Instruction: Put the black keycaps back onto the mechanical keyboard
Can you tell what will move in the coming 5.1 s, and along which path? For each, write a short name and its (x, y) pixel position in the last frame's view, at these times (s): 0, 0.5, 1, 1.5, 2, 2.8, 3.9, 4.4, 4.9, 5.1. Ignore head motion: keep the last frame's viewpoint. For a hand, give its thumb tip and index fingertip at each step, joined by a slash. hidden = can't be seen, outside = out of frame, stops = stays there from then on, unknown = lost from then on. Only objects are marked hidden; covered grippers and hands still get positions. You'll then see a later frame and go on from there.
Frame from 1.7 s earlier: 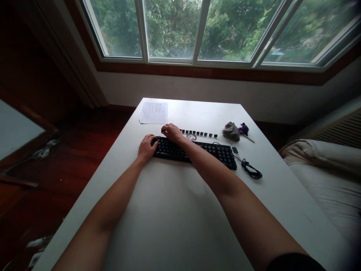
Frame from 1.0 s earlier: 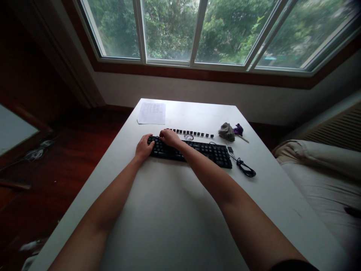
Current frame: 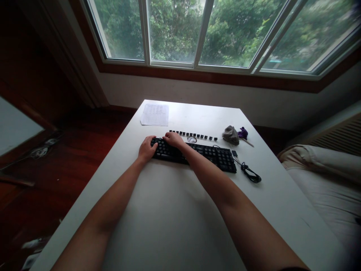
black keycap: (170, 131) (169, 131) (166, 136) (165, 139) (165, 139) (167, 140) hidden hidden hidden hidden
black keycap: (174, 132) (174, 132) (174, 132) (174, 132) (174, 132) (174, 132) (173, 132) (172, 137) (172, 141) (171, 140)
right hand: (163, 137)/(165, 139) (170, 131)/(170, 128) (167, 136)/(166, 134) (165, 140)/(165, 140) (165, 141)/(165, 139) (169, 136)/(168, 137) (175, 132)/(174, 130) (174, 137)/(173, 135) (173, 141)/(172, 140) (172, 142)/(171, 140)

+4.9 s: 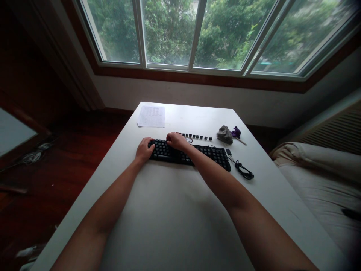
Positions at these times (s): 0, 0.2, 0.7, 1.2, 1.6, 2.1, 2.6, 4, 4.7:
left hand: (154, 145)/(155, 140) (154, 145)/(155, 140) (154, 145)/(155, 140) (154, 144)/(155, 140) (155, 144)/(155, 140) (157, 146)/(156, 140) (166, 158)/(167, 145) (166, 155)/(166, 142) (167, 154)/(167, 142)
right hand: (169, 142)/(168, 141) (168, 142)/(167, 141) (168, 138)/(168, 140) (167, 138)/(167, 140) (169, 139)/(167, 139) (171, 135)/(171, 136) (175, 134)/(175, 131) (174, 140)/(173, 139) (175, 134)/(175, 137)

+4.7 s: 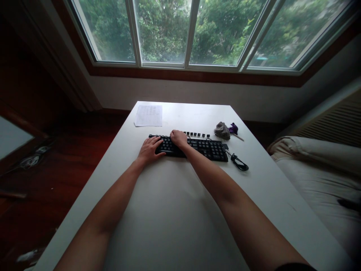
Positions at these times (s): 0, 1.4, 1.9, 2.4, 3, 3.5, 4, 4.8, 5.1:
right hand: (172, 133)/(172, 136) (182, 134)/(182, 131) (174, 133)/(174, 130) (174, 135)/(172, 134) (174, 138)/(173, 137) (174, 133)/(174, 136) (174, 135)/(174, 136) (179, 133)/(178, 131) (178, 133)/(178, 131)

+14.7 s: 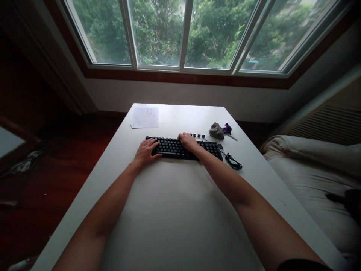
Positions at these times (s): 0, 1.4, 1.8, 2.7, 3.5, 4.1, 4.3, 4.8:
right hand: (181, 138)/(179, 140) (186, 140)/(185, 140) (185, 140)/(185, 140) (187, 136)/(186, 138) (190, 135)/(189, 134) (189, 137)/(188, 135) (189, 136)/(189, 134) (191, 139)/(188, 138)

